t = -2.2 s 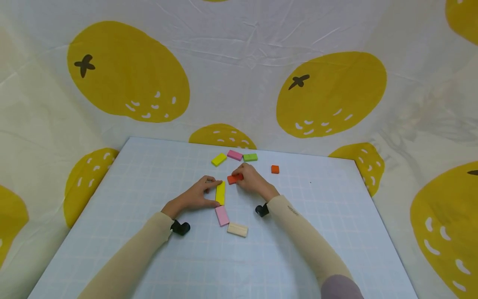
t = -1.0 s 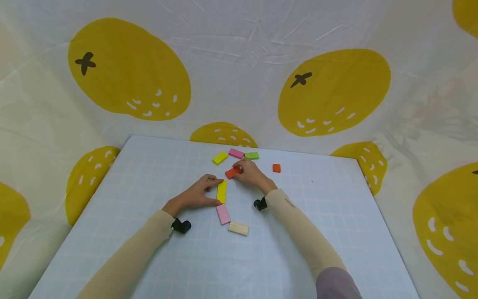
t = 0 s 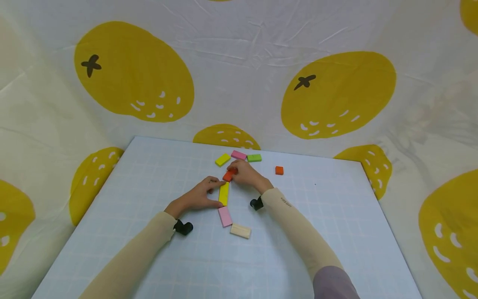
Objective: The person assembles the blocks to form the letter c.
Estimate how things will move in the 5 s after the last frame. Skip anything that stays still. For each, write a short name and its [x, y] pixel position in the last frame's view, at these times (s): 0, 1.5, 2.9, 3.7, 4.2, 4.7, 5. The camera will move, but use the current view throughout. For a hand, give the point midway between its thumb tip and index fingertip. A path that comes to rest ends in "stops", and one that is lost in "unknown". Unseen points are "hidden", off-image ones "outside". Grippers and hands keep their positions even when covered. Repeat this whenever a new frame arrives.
green rectangular block: [254, 158] [254, 158] [253, 159] [251, 162] [247, 166] [244, 168] [243, 168]
right hand: [227, 174] [229, 171] [251, 160] [249, 164] [244, 167] [241, 169] [240, 169]

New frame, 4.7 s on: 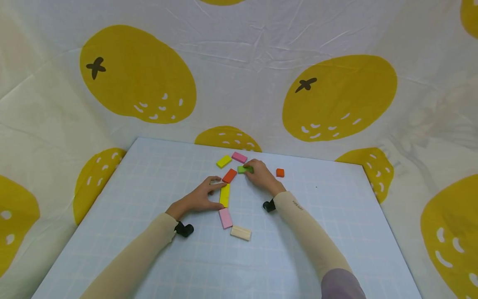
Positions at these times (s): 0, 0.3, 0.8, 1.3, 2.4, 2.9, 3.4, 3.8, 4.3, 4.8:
bright pink rectangular block: [239, 157] [239, 157] [239, 157] [239, 157] [239, 157] [239, 157] [239, 157] [240, 158] [247, 159] [250, 159]
right hand: [242, 171] [242, 171] [241, 170] [241, 170] [241, 162] [237, 157] [238, 157] [239, 159] [248, 160] [248, 159]

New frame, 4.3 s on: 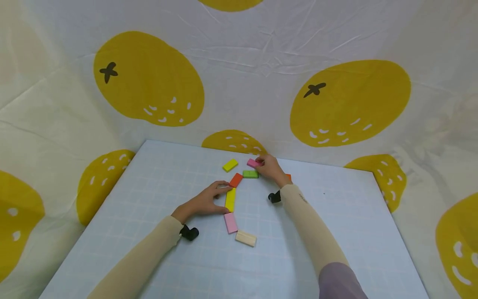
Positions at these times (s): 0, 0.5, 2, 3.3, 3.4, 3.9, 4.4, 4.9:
bright pink rectangular block: [254, 164] [256, 164] [265, 171] [266, 178] [266, 178] [265, 177] [265, 181] [265, 183]
right hand: [254, 165] [255, 164] [263, 172] [265, 179] [265, 179] [263, 178] [265, 182] [263, 184]

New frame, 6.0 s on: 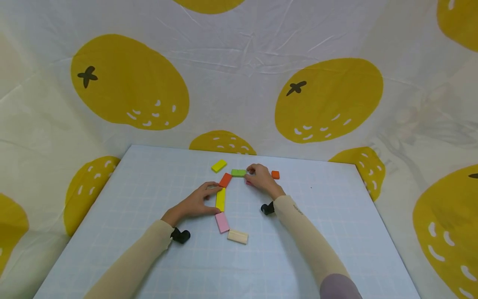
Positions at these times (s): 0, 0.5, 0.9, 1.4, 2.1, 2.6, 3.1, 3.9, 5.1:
bright pink rectangular block: [249, 184] [249, 184] [253, 180] [254, 179] [254, 173] [253, 172] [253, 171] hidden hidden
right hand: [245, 174] [245, 173] [249, 179] [252, 180] [252, 174] [251, 173] [249, 169] [228, 160] [221, 165]

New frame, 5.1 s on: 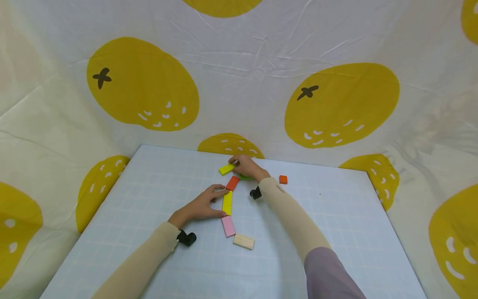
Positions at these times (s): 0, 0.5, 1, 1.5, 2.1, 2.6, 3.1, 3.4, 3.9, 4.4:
short yellow rectangular block: [226, 169] [228, 168] [229, 166] [239, 169] [250, 190] [256, 202] [259, 207] stops
right hand: [229, 167] [230, 169] [232, 167] [243, 171] [254, 193] [261, 205] [263, 209] [264, 211] [263, 212] [257, 209]

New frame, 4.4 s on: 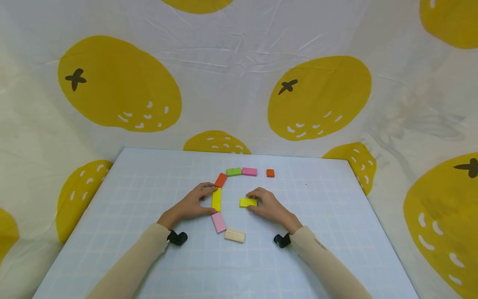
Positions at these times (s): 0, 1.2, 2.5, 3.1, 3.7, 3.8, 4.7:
short yellow rectangular block: [249, 203] [254, 218] [256, 235] stops
right hand: [246, 204] [250, 222] [251, 240] [251, 237] [260, 207] [261, 201] [268, 172]

